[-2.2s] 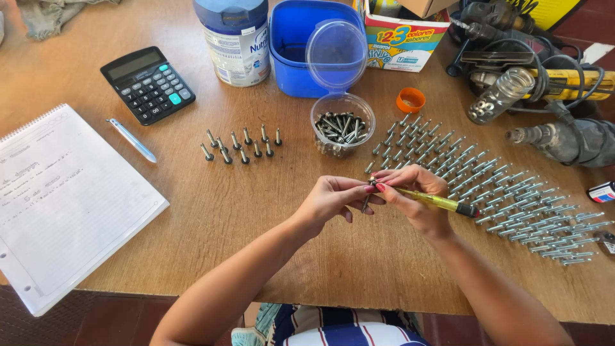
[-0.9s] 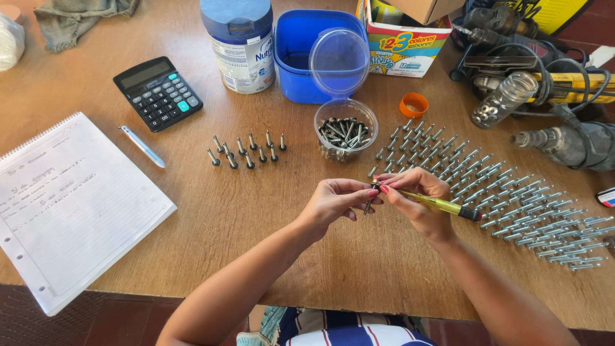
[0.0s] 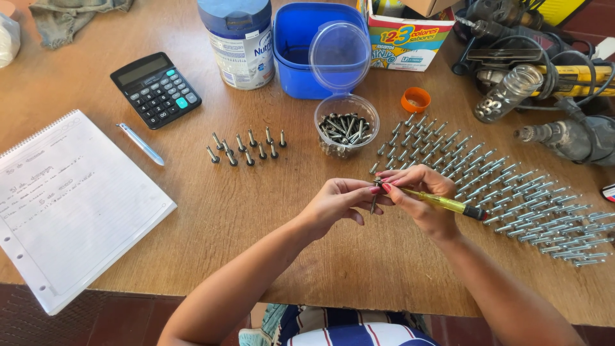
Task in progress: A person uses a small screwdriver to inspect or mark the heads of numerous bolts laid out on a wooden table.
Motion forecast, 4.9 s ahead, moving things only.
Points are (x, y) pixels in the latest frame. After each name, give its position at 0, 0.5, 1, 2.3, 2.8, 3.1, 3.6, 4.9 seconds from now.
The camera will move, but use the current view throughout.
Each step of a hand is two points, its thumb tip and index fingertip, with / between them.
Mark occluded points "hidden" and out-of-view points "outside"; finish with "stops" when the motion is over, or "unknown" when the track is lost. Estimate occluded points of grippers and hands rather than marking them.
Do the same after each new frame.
small yellow screwdriver: (438, 201) (439, 201) (436, 200) (433, 189) (435, 178) (436, 176) (429, 193) (430, 185)
silver bolt with washer: (375, 196) (374, 194) (373, 196) (371, 188) (372, 191) (373, 192) (374, 198) (360, 192)
left hand: (379, 190)/(386, 189) (378, 194)/(378, 187) (378, 192)/(378, 186) (371, 183)/(382, 182) (373, 184)/(385, 186) (373, 184)/(385, 187) (378, 192)/(387, 195) (365, 183)/(376, 197)
right hand: (383, 188)/(395, 187) (380, 189)/(392, 189) (381, 189)/(392, 189) (396, 178)/(393, 170) (390, 175)/(389, 173) (396, 173)/(397, 174) (390, 183)/(380, 177) (386, 182)/(386, 178)

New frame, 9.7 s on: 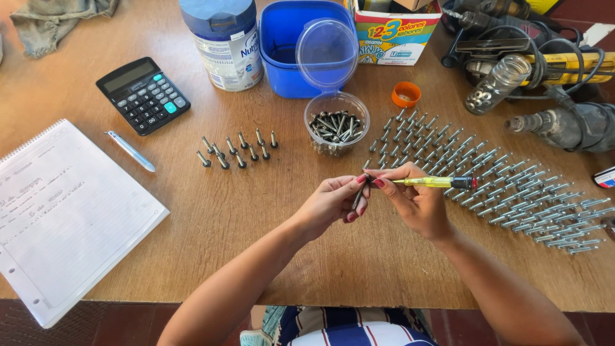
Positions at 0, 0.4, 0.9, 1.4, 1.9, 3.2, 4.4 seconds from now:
left hand: (363, 176)/(369, 196) (368, 182)/(370, 193) (364, 176)/(368, 196) (364, 182)/(368, 199) (367, 178)/(369, 195) (372, 191)/(371, 194) (370, 196)/(369, 192)

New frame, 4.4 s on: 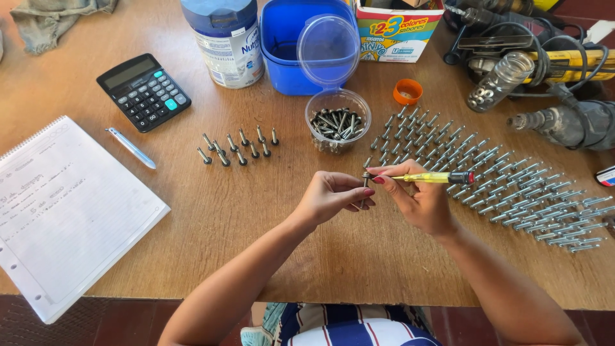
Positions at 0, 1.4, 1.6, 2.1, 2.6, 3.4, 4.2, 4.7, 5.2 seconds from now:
left hand: (372, 192)/(371, 188) (371, 187)/(377, 188) (370, 185)/(379, 188) (373, 192)/(371, 187) (373, 196)/(370, 186) (371, 185)/(381, 191) (371, 188)/(380, 187) (367, 187)/(379, 192) (366, 180)/(378, 184)
right hand: (379, 178)/(380, 177) (382, 177)/(380, 175) (383, 176)/(382, 174) (379, 178)/(379, 177) (379, 178)/(379, 177) (384, 176)/(383, 175) (384, 177)/(384, 175) (387, 174)/(388, 174) (399, 159)/(385, 157)

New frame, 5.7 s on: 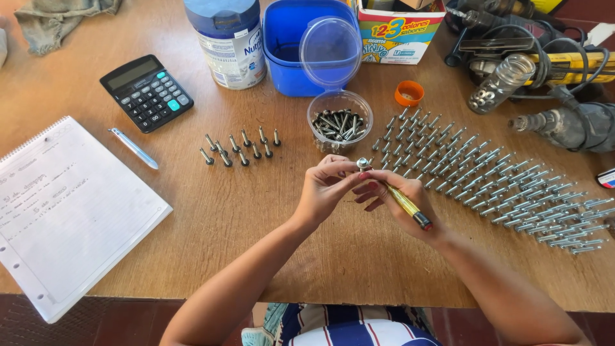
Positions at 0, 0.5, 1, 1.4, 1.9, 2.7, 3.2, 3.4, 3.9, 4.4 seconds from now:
small yellow screwdriver: (400, 199) (397, 204) (401, 195) (376, 146) (347, 119) (298, 141) (396, 188) (401, 200) (392, 224) (419, 194)
silver bolt with washer: (276, 137) (276, 137) (276, 137) (276, 137) (276, 137) (279, 134) (358, 158) (368, 163) (359, 170) (360, 178)
left hand: (365, 175)/(362, 165) (369, 183)/(367, 171) (369, 178)/(359, 160) (362, 182)/(360, 173) (362, 186)/(364, 177) (365, 190)/(369, 185) (368, 175)/(370, 164) (370, 174)/(370, 164) (361, 163)/(367, 160) (361, 168)/(371, 171)
right hand: (371, 184)/(360, 180) (365, 190)/(360, 187) (371, 178)/(372, 177) (356, 134)/(360, 138) (338, 117)/(343, 119) (284, 133)/(285, 128) (371, 165)/(370, 161) (380, 176)/(382, 175) (368, 194)/(364, 187) (387, 173)/(376, 162)

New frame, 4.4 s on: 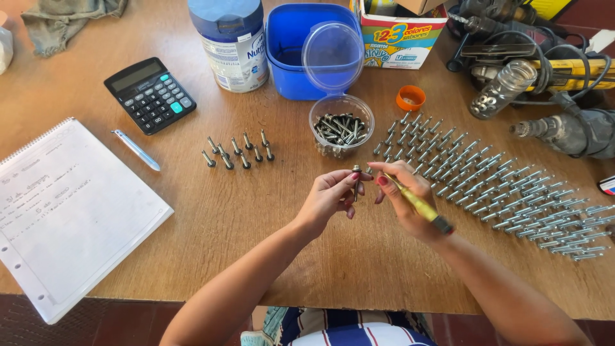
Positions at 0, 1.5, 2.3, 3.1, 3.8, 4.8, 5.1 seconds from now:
small yellow screwdriver: (415, 201) (428, 191) (429, 191) (425, 193) stops
silver bolt with washer: (357, 184) (363, 192) stops
left hand: (357, 174)/(367, 177) (364, 182)/(374, 187) (365, 184)/(371, 193) (367, 188)/(374, 191) (366, 189)/(373, 189) stops
right hand: (383, 180)/(373, 168) (381, 181)/(390, 183) (381, 183)/(390, 185) (378, 185)/(387, 186) (372, 186)/(382, 187) stops

